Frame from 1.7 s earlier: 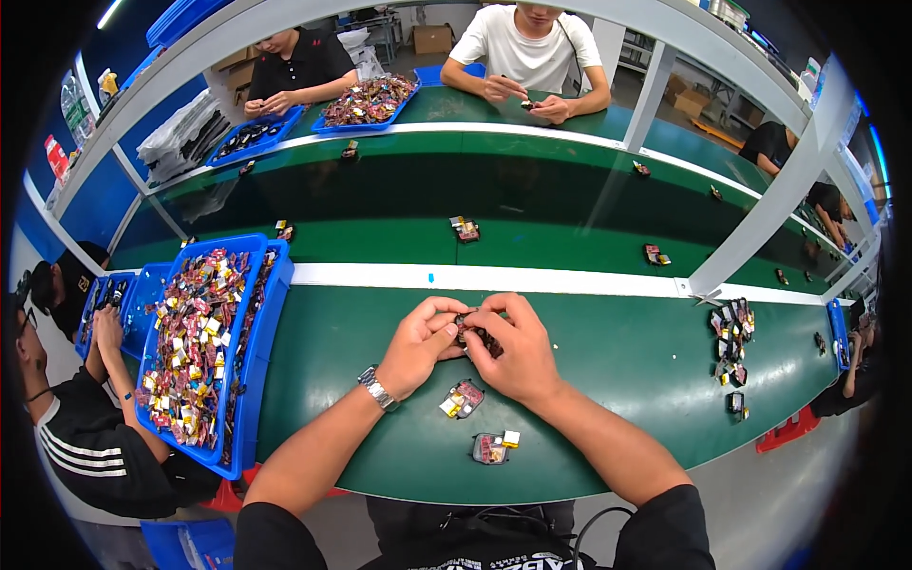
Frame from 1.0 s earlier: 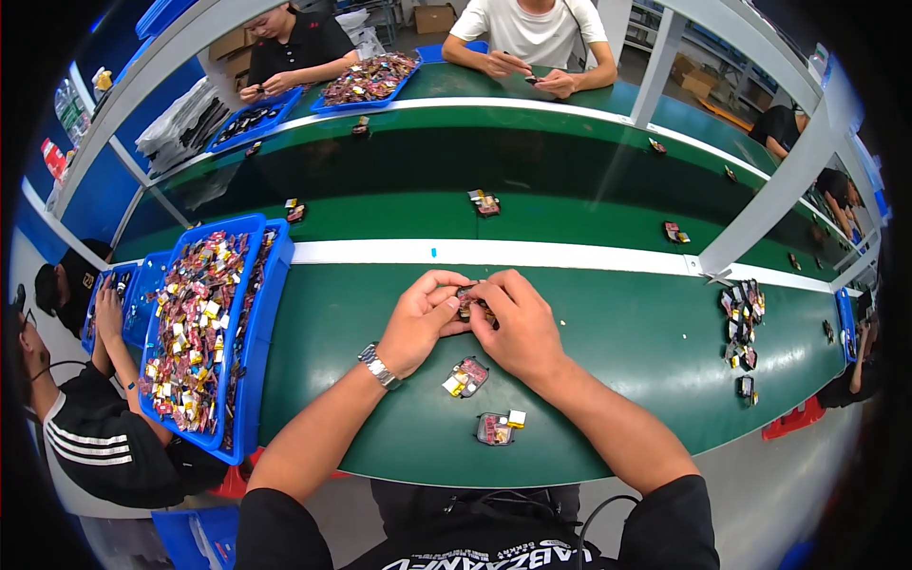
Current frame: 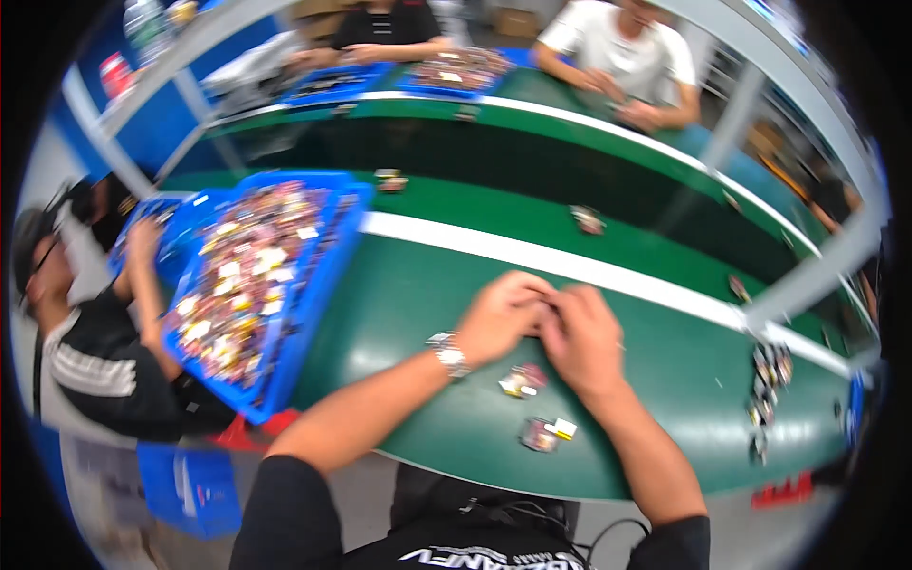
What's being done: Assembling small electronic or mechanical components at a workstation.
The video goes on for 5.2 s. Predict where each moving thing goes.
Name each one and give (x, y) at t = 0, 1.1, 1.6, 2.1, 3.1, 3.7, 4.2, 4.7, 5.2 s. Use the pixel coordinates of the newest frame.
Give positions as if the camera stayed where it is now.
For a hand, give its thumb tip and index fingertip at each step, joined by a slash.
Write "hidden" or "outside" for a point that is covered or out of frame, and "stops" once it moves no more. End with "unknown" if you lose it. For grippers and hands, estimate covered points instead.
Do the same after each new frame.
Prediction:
black casing with red circuit board and battery: (547, 309) (560, 304) (698, 260) (708, 271) stops
black casing with red circuit board and battery: (587, 219) (587, 219) (587, 219) (644, 237) (559, 322) stops
left hand: (543, 307)/(550, 293) (514, 293)/(518, 273) (528, 298)/(539, 293) (551, 298)/(555, 299) (551, 317)/(563, 301) (548, 325)/(560, 297) (548, 324)/(562, 296) (549, 324)/(562, 301) (544, 319)/(556, 300)
right hand: (550, 314)/(554, 302) (543, 303)/(549, 293) (682, 253)/(690, 254) (636, 242)/(662, 224) (581, 340)/(579, 299) (576, 324)/(577, 306) (568, 331)/(571, 320) (571, 333)/(568, 324) (564, 332)/(565, 328)

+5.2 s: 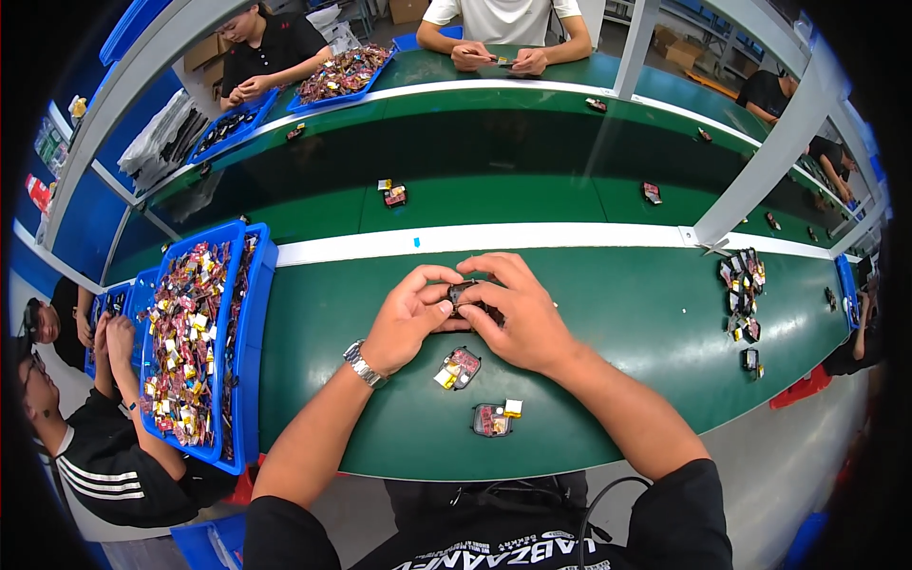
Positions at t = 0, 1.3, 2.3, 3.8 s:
right hand: (472, 310)/(472, 305) (469, 312)/(461, 297) (465, 312)/(456, 297) (473, 294)/(473, 279)

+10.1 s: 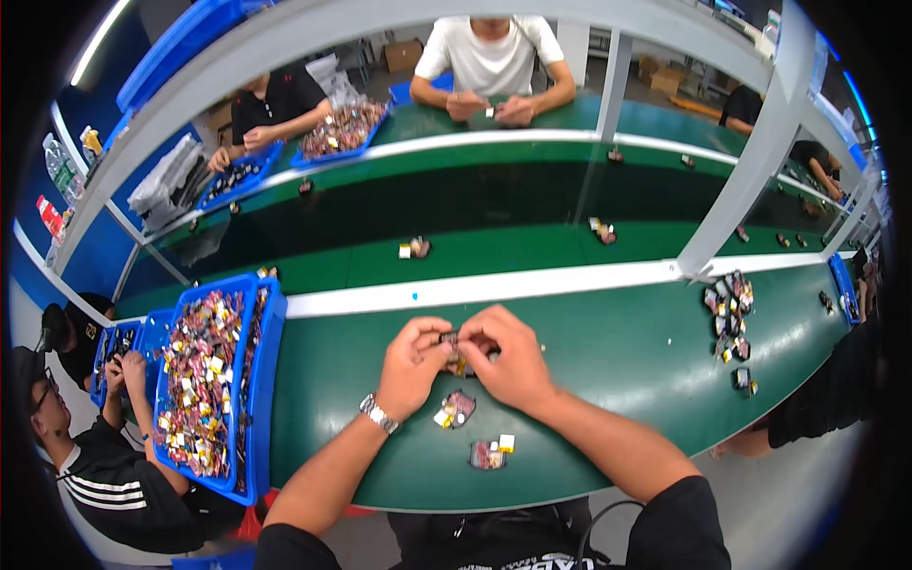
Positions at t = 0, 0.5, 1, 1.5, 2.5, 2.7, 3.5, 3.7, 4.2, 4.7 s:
black casing with red circuit board and battery: (456, 348) (456, 349) (457, 345) (456, 348) (648, 229) hidden hidden hidden hidden hidden
black casing with red circuit board and battery: (604, 232) (604, 232) (604, 232) (604, 232) (630, 230) (632, 230) (451, 345) (439, 345) (453, 348) (453, 344)
left hand: (448, 347)/(446, 327) (447, 355)/(447, 338) (449, 356)/(452, 339) (444, 355)/(445, 348) (458, 356)/(468, 346) (435, 352)/(442, 345) (440, 334)/(454, 315) (436, 337)/(448, 317) (450, 349)/(457, 330) (449, 352)/(455, 324)
right hand: (466, 346)/(467, 338) (469, 354)/(465, 345) (468, 356)/(464, 346) (467, 350)/(467, 341) (646, 218)/(666, 207) (626, 239)/(646, 229) (480, 346)/(460, 316) (461, 353)/(451, 335) (471, 360)/(474, 351) (467, 352)/(464, 345)

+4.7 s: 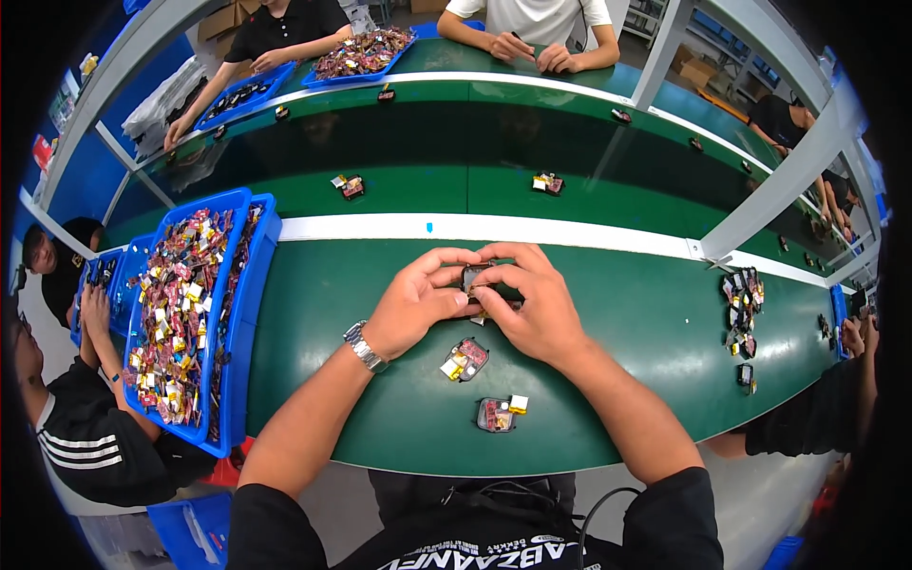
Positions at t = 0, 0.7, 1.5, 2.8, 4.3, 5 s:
black casing with red circuit board and battery: (476, 281) (480, 286) (488, 286) (493, 283) (541, 260) (714, 230)
black casing with red circuit board and battery: (550, 184) (550, 184) (550, 184) (550, 184) (550, 184) (641, 198)
left hand: (465, 290)/(475, 259) (462, 289)/(469, 268) (456, 286)/(468, 264) (459, 283)/(471, 262) (452, 268)/(460, 238) (438, 237)/(445, 233)
right hand: (486, 292)/(483, 284) (484, 298)/(481, 292) (478, 301)/(477, 288) (481, 297)/(475, 281) (497, 267)/(500, 240) (625, 191)/(656, 194)

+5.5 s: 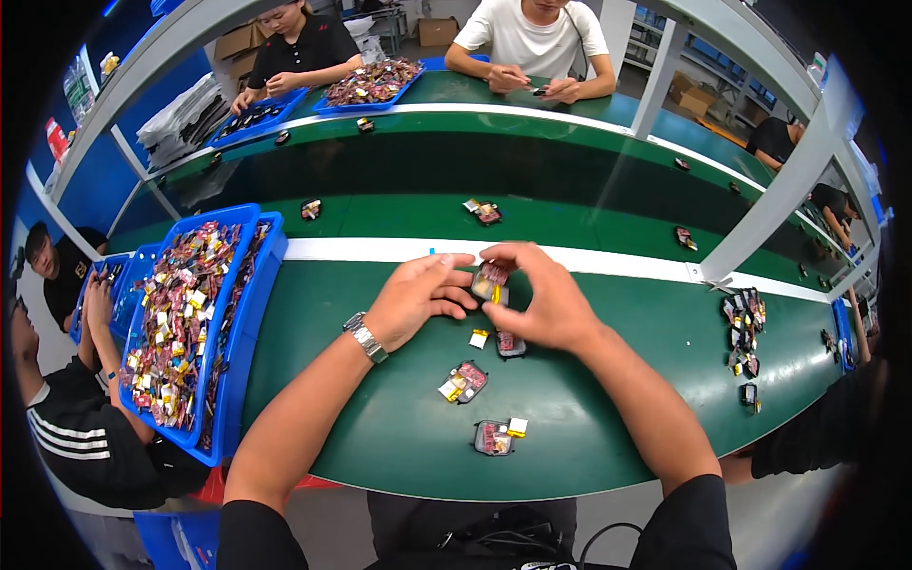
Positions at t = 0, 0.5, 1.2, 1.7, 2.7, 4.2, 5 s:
black casing with red circuit board and battery: (492, 281) (479, 281) (480, 280) (494, 278) (489, 282) (509, 275) (505, 272)
left hand: (450, 260)/(469, 259) (463, 278)/(474, 258) (466, 292)/(476, 265) (462, 289)/(473, 266) (464, 291)/(468, 284) (457, 288)/(470, 265) (457, 283)/(470, 264)
right hand: (497, 301)/(495, 256) (486, 297)/(487, 275) (483, 298)/(482, 290) (481, 296)/(479, 286) (483, 297)/(477, 291) (480, 300)/(472, 286) (488, 293)/(488, 281)

